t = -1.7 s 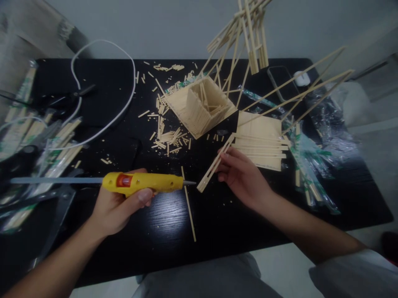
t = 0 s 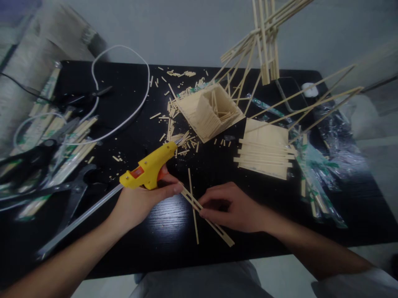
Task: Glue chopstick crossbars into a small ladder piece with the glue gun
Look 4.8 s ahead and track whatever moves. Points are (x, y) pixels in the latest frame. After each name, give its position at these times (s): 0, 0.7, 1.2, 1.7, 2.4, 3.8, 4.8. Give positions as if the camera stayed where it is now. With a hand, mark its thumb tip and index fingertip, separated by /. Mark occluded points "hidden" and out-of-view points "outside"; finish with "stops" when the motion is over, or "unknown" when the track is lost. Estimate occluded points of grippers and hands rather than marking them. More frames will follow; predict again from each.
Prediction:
yellow hot glue gun: (151, 166) (119, 152) (102, 147) stops
narrow chopstick ladder piece: (206, 214) (187, 184) (181, 169) (181, 168) (183, 168) (182, 166) (180, 163)
left hand: (182, 184)/(171, 181) (161, 163)/(145, 159) (153, 157)/(127, 150) (153, 157)/(128, 149) (154, 156)/(130, 150) (154, 157)/(131, 150) (152, 156)/(127, 150)
right hand: (195, 217)/(193, 214) (199, 203)/(197, 202) (207, 182)/(205, 189) (209, 179)/(210, 186) (209, 176)/(209, 183) (208, 182)/(208, 173) (225, 159)/(226, 160)

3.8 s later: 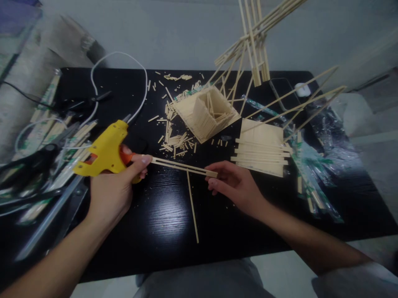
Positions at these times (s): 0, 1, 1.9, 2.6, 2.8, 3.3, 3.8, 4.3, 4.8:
yellow hot glue gun: (106, 151) (105, 149) (102, 149) (103, 149) (103, 149) (107, 150) (99, 150) (114, 152) (148, 163)
narrow chopstick ladder piece: (180, 166) (179, 164) (178, 161) (179, 162) (179, 163) (181, 165) (181, 170) (183, 196) (186, 201)
single wooden chopstick: (193, 205) (193, 205) (193, 205) (193, 205) (193, 205) (193, 205) (193, 205) (196, 177) (205, 176)
left hand: (153, 158)/(130, 152) (150, 157)/(127, 152) (149, 156)/(125, 151) (150, 158)/(127, 152) (151, 157)/(128, 151) (152, 158)/(129, 153) (148, 159)/(127, 152) (157, 164)/(141, 158) (172, 171)/(159, 167)
right hand: (206, 181)/(206, 172) (222, 158)/(223, 160) (204, 178)/(208, 168) (230, 150)/(230, 167) (216, 170)/(225, 163) (220, 167)/(220, 174) (226, 160)/(220, 173) (200, 189)/(198, 190) (209, 175)/(204, 174)

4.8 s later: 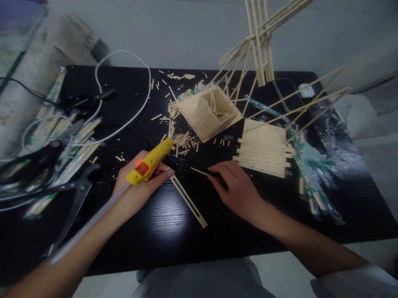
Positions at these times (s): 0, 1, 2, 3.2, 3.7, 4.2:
yellow hot glue gun: (152, 161) (165, 155) (142, 163) stops
narrow chopstick ladder piece: (187, 199) (192, 208) stops
single wooden chopstick: (206, 175) (208, 170) (213, 166) (231, 176) (227, 173) (228, 173)
black cutting pliers: (83, 184) (83, 184) (83, 184) (182, 157) (197, 166) (196, 166)
left hand: (174, 169)/(161, 165) (161, 168)/(158, 156) (87, 219)/(68, 185) (171, 171)/(175, 154) (177, 181)/(181, 168) (177, 180)/(179, 170)
right hand: (211, 174)/(206, 173) (214, 169)/(212, 175) (216, 170)/(208, 166) (222, 171)/(217, 167) (218, 173)/(218, 175) (219, 175)/(218, 176)

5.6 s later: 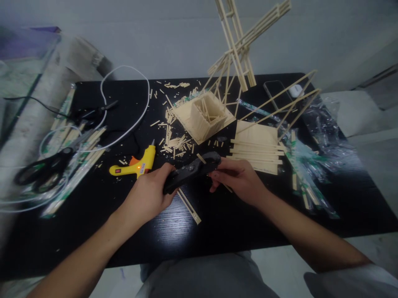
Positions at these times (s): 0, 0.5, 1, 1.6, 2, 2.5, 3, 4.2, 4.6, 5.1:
single wooden chopstick: (215, 173) (218, 190) (220, 204) (224, 205) (216, 205) (208, 205) (205, 207) (199, 211) (199, 216) (201, 213)
black cutting pliers: (193, 170) (193, 177) (192, 182) (190, 177) (180, 156) (172, 163) (168, 158) (175, 158) (172, 166) (166, 160)
left hand: (176, 181)/(175, 177) (187, 191)/(173, 185) (184, 189)/(172, 192) (182, 182)/(165, 192) (183, 174)/(174, 184) (198, 188)/(183, 190) (194, 184)/(179, 184) (199, 189)/(188, 180) (197, 187)/(185, 185) (196, 185)/(183, 183)
right hand: (209, 176)/(208, 177) (209, 189)/(208, 165) (210, 202)/(201, 176) (211, 197)/(204, 170) (205, 192)/(202, 168) (197, 192)/(199, 174) (193, 198)/(193, 179) (193, 192)/(199, 182) (194, 196)/(198, 182) (196, 189)/(195, 178)

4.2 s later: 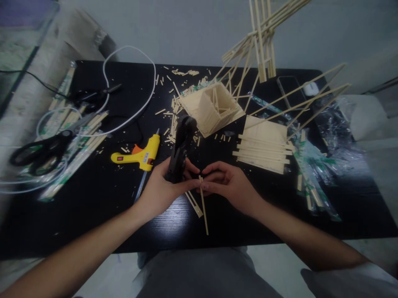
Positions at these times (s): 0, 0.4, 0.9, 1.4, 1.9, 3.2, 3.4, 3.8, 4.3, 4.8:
single wooden chopstick: (203, 204) (203, 209) (206, 206) (207, 212) (210, 208) (190, 170) (193, 171) (190, 172) (192, 173) (213, 155)
black cutting pliers: (180, 149) (177, 157) (172, 150) (169, 157) (205, 240) (172, 165) (176, 170) (171, 169) (163, 165) (160, 194)
left hand: (204, 182)/(193, 172) (203, 180)/(190, 177) (202, 178)/(189, 175) (202, 181)/(186, 176) (196, 202)/(205, 202) (196, 176)/(187, 177) (194, 178)/(184, 179) (194, 178)/(184, 181) (201, 180)/(186, 182) (202, 189)/(187, 182)
right hand: (199, 185)/(204, 175) (199, 188)/(202, 175) (202, 182)/(201, 171) (204, 176)/(204, 166) (201, 185)/(199, 179) (194, 179)/(196, 179) (194, 180)/(194, 169) (195, 178)/(192, 168) (194, 180)/(193, 171) (202, 188)/(203, 167)

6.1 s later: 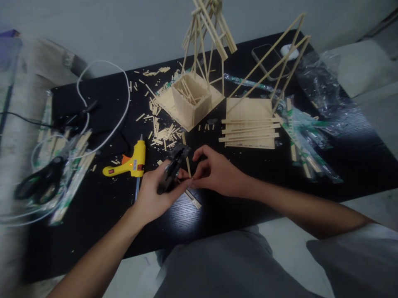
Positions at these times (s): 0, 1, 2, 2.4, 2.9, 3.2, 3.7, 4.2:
single wooden chopstick: (187, 155) (172, 151) (181, 146) (182, 145) (182, 144) (180, 144) (183, 145) (178, 144)
black cutting pliers: (175, 166) (151, 147) (180, 197) (168, 215) (166, 230) (169, 225) (158, 179) (159, 159)
left hand: (189, 181)/(181, 179) (185, 173)/(171, 169) (190, 185)/(180, 178) (184, 185)/(181, 183) (184, 186)/(180, 186) (186, 186)/(180, 184) (184, 179)/(177, 175) (175, 168)/(177, 166)
right hand: (186, 187)/(195, 162) (180, 188)/(185, 187) (180, 176)/(185, 180) (181, 175)/(181, 181) (184, 177)/(182, 183) (180, 181)/(185, 185) (181, 177)/(187, 182) (182, 177)/(188, 184)

